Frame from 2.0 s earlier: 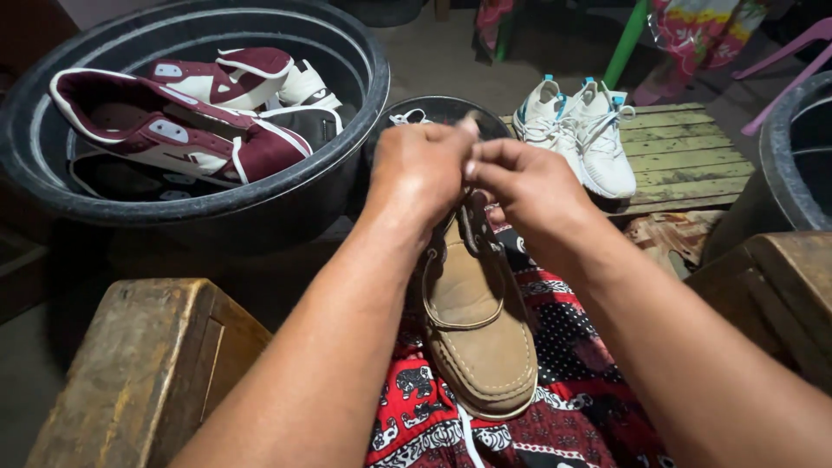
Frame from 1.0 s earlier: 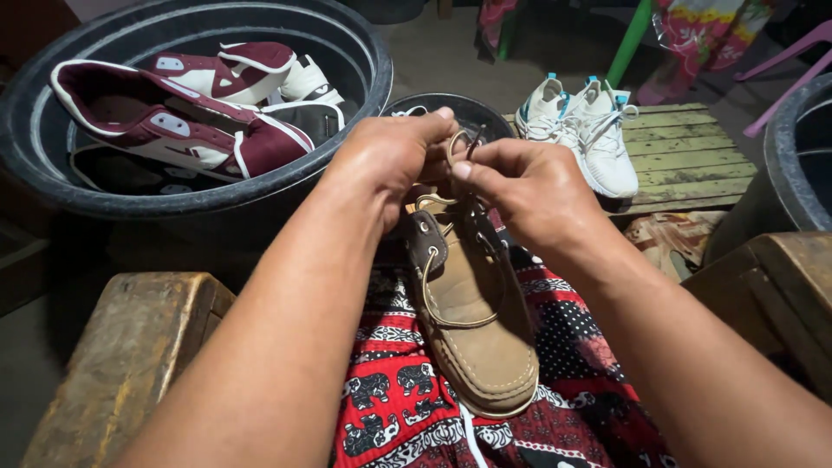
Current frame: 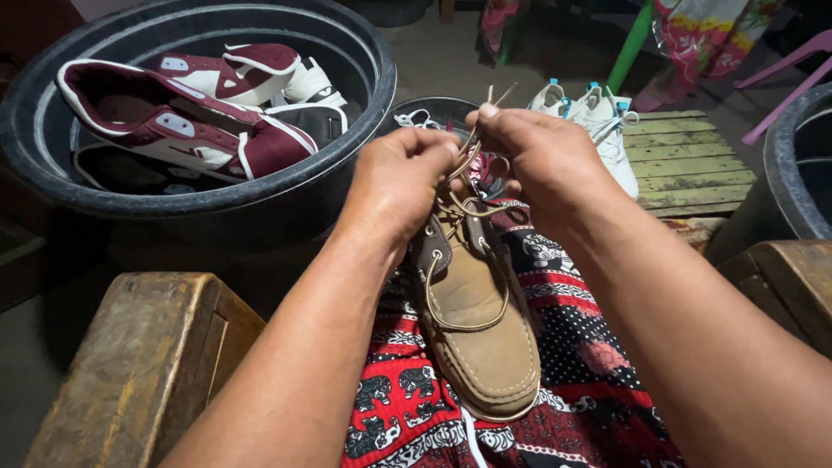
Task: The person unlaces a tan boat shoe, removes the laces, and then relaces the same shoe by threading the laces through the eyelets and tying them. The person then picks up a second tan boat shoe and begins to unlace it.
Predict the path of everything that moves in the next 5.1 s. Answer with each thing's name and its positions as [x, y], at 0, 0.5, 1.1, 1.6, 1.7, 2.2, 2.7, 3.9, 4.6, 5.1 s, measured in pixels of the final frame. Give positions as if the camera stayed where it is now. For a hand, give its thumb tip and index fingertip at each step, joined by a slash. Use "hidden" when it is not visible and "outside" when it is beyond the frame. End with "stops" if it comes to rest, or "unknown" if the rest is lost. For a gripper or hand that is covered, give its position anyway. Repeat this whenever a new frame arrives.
tan leather shoelace: [464, 189] [458, 204] [459, 218] [448, 187] [446, 185] [458, 197] [435, 168] [458, 169] [453, 166] [439, 160]
left hand: [456, 146]/[462, 143] [461, 108]/[479, 120] [465, 125]/[472, 137] [442, 92]/[462, 117] [445, 110]/[461, 140] [469, 143]/[482, 163] [415, 89]/[442, 95] [438, 125]/[453, 147] [444, 107]/[448, 135] [426, 89]/[429, 110]
right hand: [487, 110]/[472, 123] [461, 144]/[457, 157] [461, 155]/[465, 172] [469, 114]/[445, 128] [467, 101]/[449, 122] [460, 86]/[449, 110] [437, 104]/[424, 136] [456, 88]/[438, 110] [433, 87]/[418, 108] [450, 85]/[426, 112]

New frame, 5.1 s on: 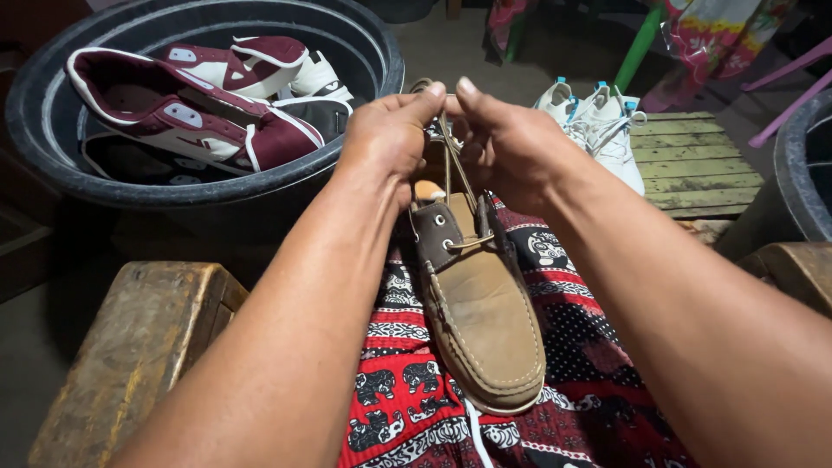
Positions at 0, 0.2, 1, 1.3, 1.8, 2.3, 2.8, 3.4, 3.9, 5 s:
tan boat shoe: [477, 289] [477, 289] [477, 289] [493, 282] [513, 277] [516, 275] [517, 279] [510, 273] stops
tan leather shoelace: [450, 156] [443, 162] [466, 162] [478, 152] [487, 180] [483, 183] [488, 190] [480, 180] [458, 162] [480, 168]
left hand: [440, 84]/[442, 105] [435, 76]/[432, 98] [461, 167]/[467, 184] [477, 167]/[479, 187] [480, 192]/[482, 203] [485, 190]/[474, 181] [482, 184]/[480, 190] [453, 190]/[451, 201] [410, 202]/[411, 213] [416, 174]/[403, 171]
right hand: [464, 81]/[439, 107] [452, 116]/[439, 133] [486, 112]/[470, 127] [487, 95]/[474, 115] [493, 126]/[473, 147] [507, 158]/[494, 173] [499, 174]/[498, 186] [503, 171]/[492, 181] [478, 146]/[472, 156] [503, 168]/[492, 179]

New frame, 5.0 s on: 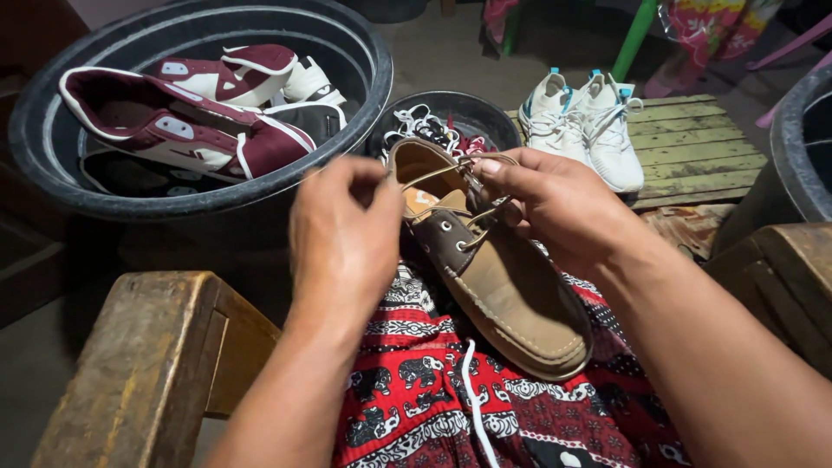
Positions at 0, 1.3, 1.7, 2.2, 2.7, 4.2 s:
tan boat shoe: [499, 269] [517, 283] [489, 275] [489, 275] [489, 275] [497, 284]
tan leather shoelace: [463, 166] [529, 145] [469, 201] [447, 207] [393, 202] [488, 219]
left hand: [398, 176]/[387, 173] [544, 184]/[505, 178] [438, 137]/[432, 147] [414, 163]/[423, 190] [341, 198]/[350, 208] [480, 229]/[470, 221]
right hand: [486, 165]/[477, 177] [563, 92]/[548, 100] [559, 132]/[549, 140] [474, 209]/[467, 210] [450, 200]/[433, 219] [481, 213]/[491, 250]

